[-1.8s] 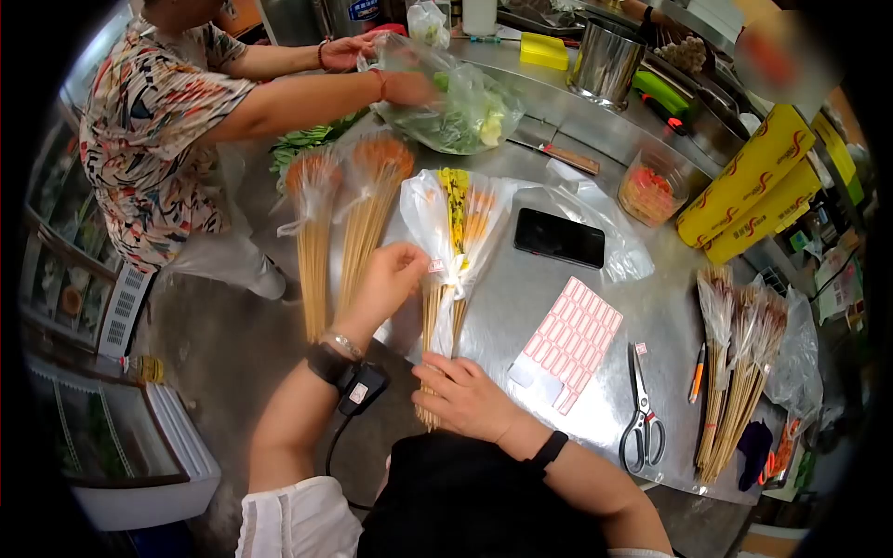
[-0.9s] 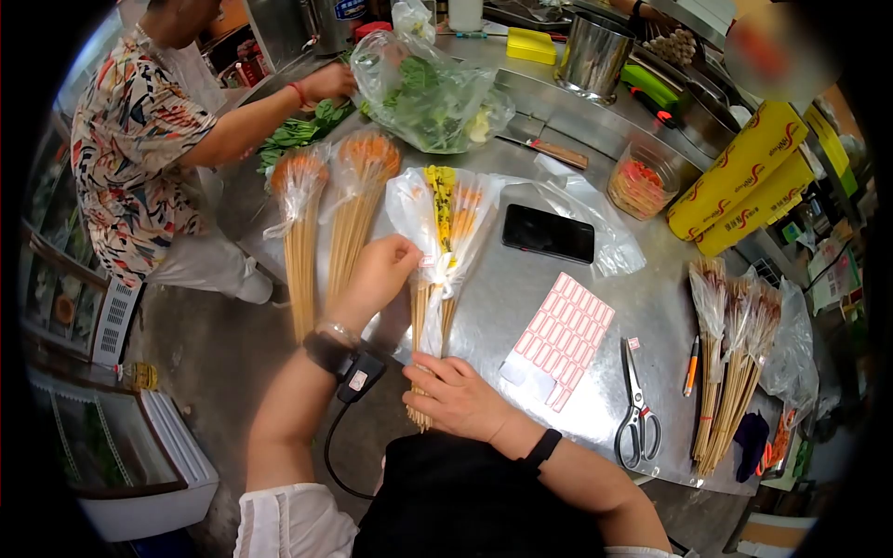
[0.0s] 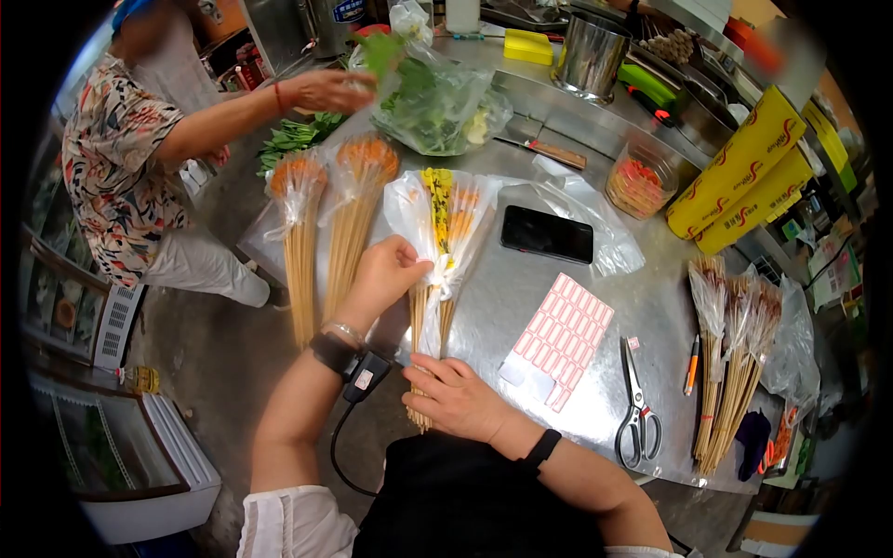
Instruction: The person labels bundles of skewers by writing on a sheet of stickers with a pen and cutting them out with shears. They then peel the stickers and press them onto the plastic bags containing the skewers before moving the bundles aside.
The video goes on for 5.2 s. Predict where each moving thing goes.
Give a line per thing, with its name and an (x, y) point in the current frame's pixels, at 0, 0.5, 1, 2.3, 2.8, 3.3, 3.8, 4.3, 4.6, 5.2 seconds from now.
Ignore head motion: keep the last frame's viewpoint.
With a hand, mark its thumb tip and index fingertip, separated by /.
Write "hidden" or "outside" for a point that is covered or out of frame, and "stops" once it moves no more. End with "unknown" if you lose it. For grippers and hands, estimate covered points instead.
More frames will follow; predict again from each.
large orange skewer bundle in clear bag: (350, 219) (350, 219) (350, 219) (311, 231) (504, 266) (572, 332) (564, 329) stops
small red-bordered sticker: (633, 342) (633, 342) (633, 342) (633, 342) (633, 342) (635, 344) (634, 343) (658, 342) (627, 370) (585, 363)
left hand: (428, 265)/(410, 260) (417, 254)/(409, 255) (421, 261)/(411, 259) (316, 257)/(293, 217) (537, 362)/(516, 310) (578, 409)/(563, 371) (576, 410)/(563, 374) (575, 407)/(554, 369) (580, 401)/(559, 364) (568, 369)/(566, 352)

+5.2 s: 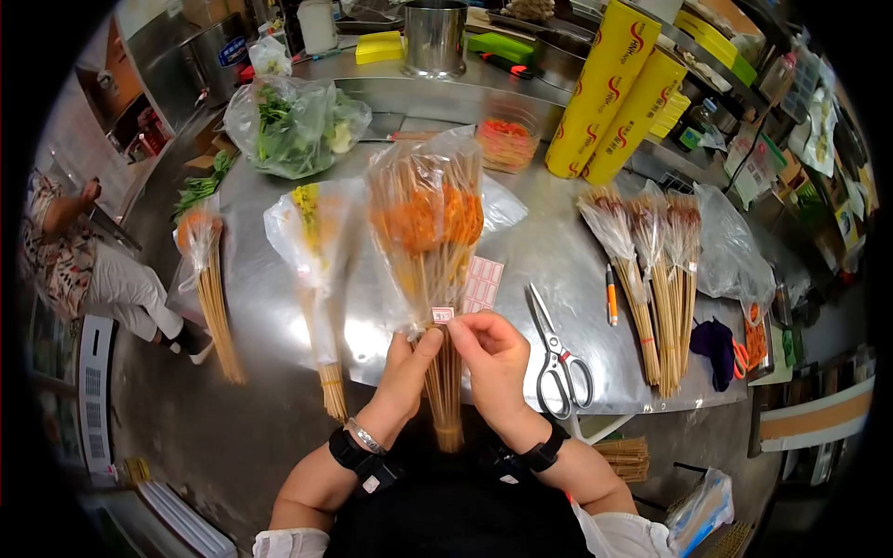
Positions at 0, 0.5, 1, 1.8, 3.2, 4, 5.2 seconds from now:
large orange skewer bundle in clear bag: (434, 286) (431, 288) (433, 288) (323, 254) (312, 275) stops
smaller orange skewer bundle in clear bag: (209, 286) (209, 286) (209, 286) (209, 286) (204, 286) (324, 255) (562, 290)
sheet of red-bordered stickers: (483, 285) (483, 285) (483, 285) (483, 285) (483, 285) (483, 285) (456, 307)
steel shears: (554, 350) (554, 350) (554, 350) (554, 350) (554, 350) (561, 352) (598, 374)
small red-bordered sticker: (442, 315) (442, 321) (444, 319) (338, 261) hidden hidden hidden
left hand: (433, 326)/(439, 313) (427, 320)/(445, 321) (431, 318)/(450, 322) (339, 278)/(332, 270) (217, 308)/(216, 310) (342, 307)/(325, 281) (428, 345)/(409, 307)
right hand: (450, 326)/(452, 322) (445, 331)/(452, 332) (449, 326)/(476, 325) (461, 352)/(466, 343) (457, 364)/(459, 357) (564, 382)/(575, 357) (605, 401)/(616, 370)

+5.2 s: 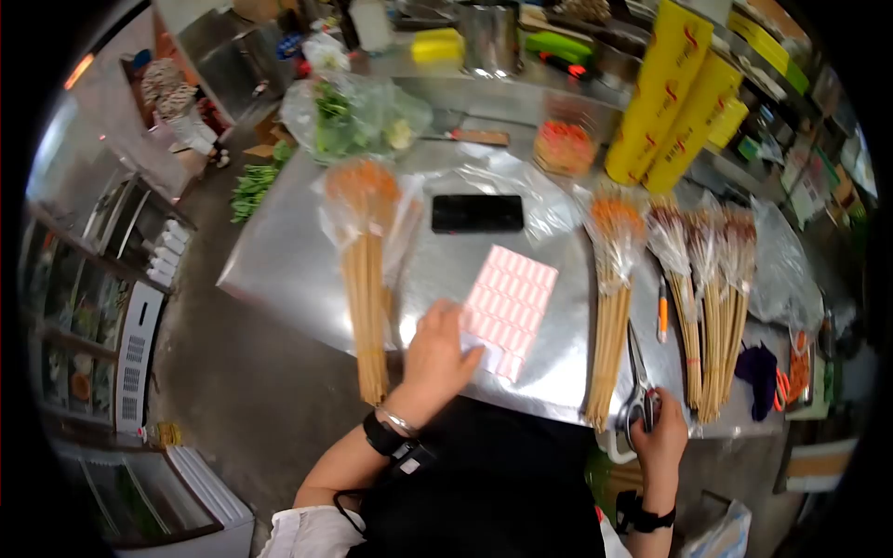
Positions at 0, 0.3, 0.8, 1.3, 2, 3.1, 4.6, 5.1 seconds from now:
large orange skewer bundle in clear bag: (364, 272) (364, 272) (364, 272) (364, 272) (364, 272) (333, 244) (353, 249) (353, 249)
sheet of red-bordered stickers: (505, 310) (504, 311) (509, 329) (489, 317) (502, 335) (490, 330) (478, 353) (469, 352)
steel shears: (640, 391) (652, 405) (611, 441) (647, 392) hidden (643, 363) stops
orange pen: (663, 310) (663, 310) (663, 310) (663, 310) (669, 317) (550, 373) (573, 352) (565, 357)
left hand: (474, 346)/(459, 306) (470, 346)/(463, 312) (475, 377)/(483, 345) (489, 407)/(504, 360) (517, 400)/(524, 365) (326, 341)/(329, 277) (481, 367)/(495, 342) (494, 372)/(504, 346)
right hand: (643, 420)/(658, 389) (649, 433)/(667, 403) (596, 478)/(612, 439) (639, 425)/(658, 399) (662, 325)/(665, 335) (539, 395)/(558, 358) (557, 337)/(555, 320) (534, 347)/(540, 339)

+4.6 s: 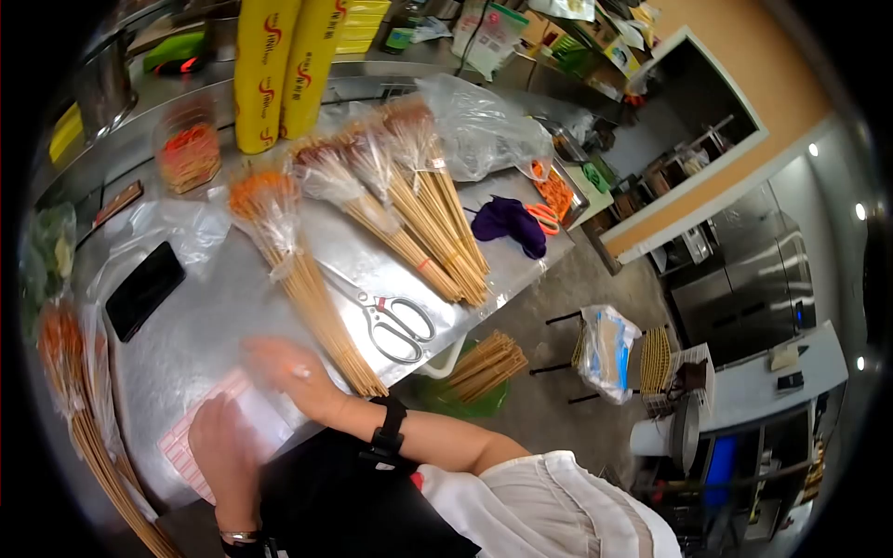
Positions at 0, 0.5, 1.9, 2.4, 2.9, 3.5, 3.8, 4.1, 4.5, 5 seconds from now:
orange pen: (286, 365) (288, 374) (271, 381) (271, 379) (273, 378) stops
right hand: (263, 364)/(251, 348) (259, 384)/(257, 371) (249, 389)/(253, 384) (249, 389)/(255, 381) stops

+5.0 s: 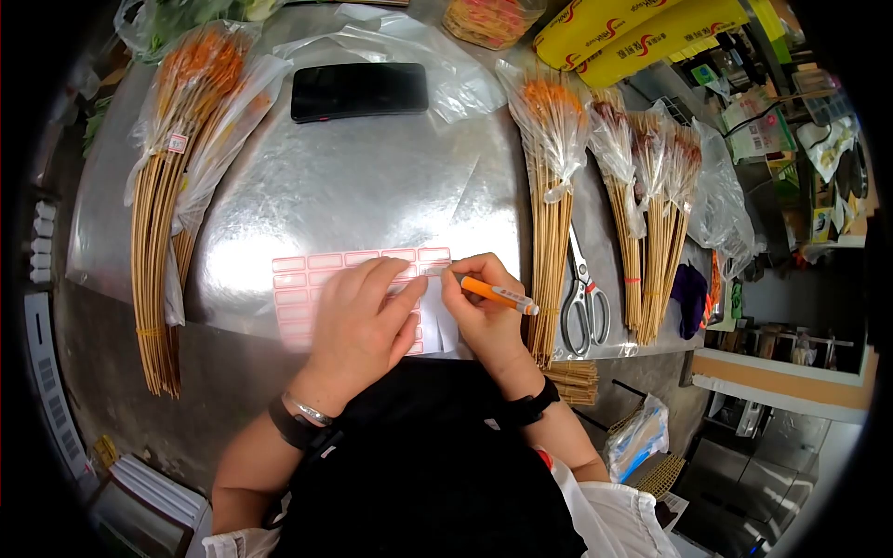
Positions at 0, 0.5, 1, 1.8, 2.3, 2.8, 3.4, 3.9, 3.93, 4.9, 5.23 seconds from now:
orange pen: (490, 292) (487, 292) (487, 291) (500, 292) (495, 293) (501, 293) (496, 294) (498, 295) (498, 295) (499, 295) (513, 290)
right hand: (440, 278)/(454, 274) (439, 276)/(454, 275) (440, 275)/(455, 274) (451, 277)/(463, 275) (447, 278)/(460, 275) (451, 277)/(464, 276) (450, 276)/(463, 276) (450, 278)/(464, 277) (450, 278)/(465, 276) (452, 277)/(466, 275) (465, 273)/(477, 273)

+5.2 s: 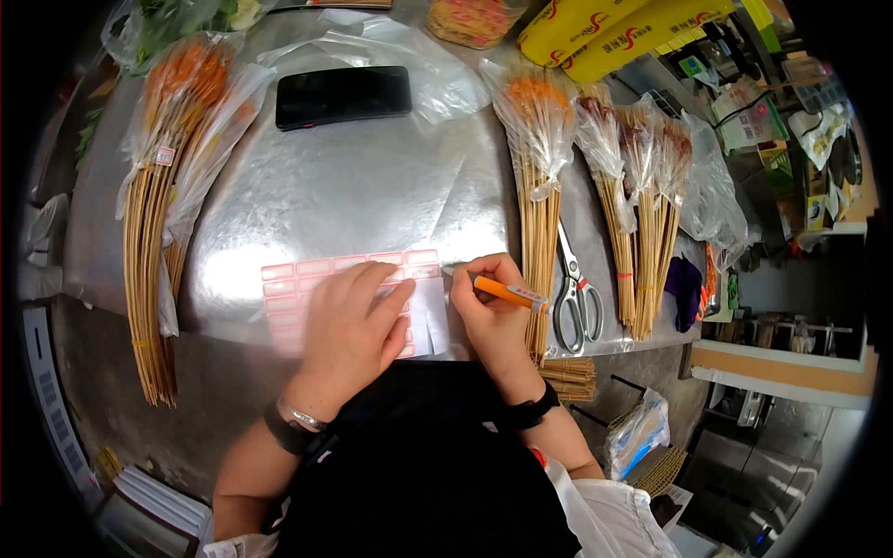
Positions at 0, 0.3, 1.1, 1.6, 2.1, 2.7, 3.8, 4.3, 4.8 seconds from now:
sheet of red-bordered stickers: (353, 307) (354, 306) (353, 306) (353, 307) (354, 308) (348, 321) (371, 312) (383, 372) (337, 369)
steel shears: (573, 280) (573, 280) (573, 280) (573, 280) (573, 280) (573, 280) (607, 371) (518, 383) (487, 354)
orange pen: (501, 290) (497, 294) (488, 291) (489, 291) (502, 294) (464, 218) stops
left hand: (393, 322)/(412, 286) (392, 323)/(412, 284) (391, 321)/(412, 284) (393, 322)/(411, 283) (392, 323)/(410, 285) (377, 334)/(385, 300) (372, 275)/(366, 250) (380, 338)/(388, 326) (337, 349)/(346, 327)
right hand: (452, 274)/(465, 274) (449, 276)/(462, 275) (443, 276)/(455, 275) (444, 275)/(456, 274) (453, 276)/(463, 275) (479, 245)/(479, 220) (597, 417)/(592, 368) (526, 447)/(522, 380) (481, 417)/(480, 338)

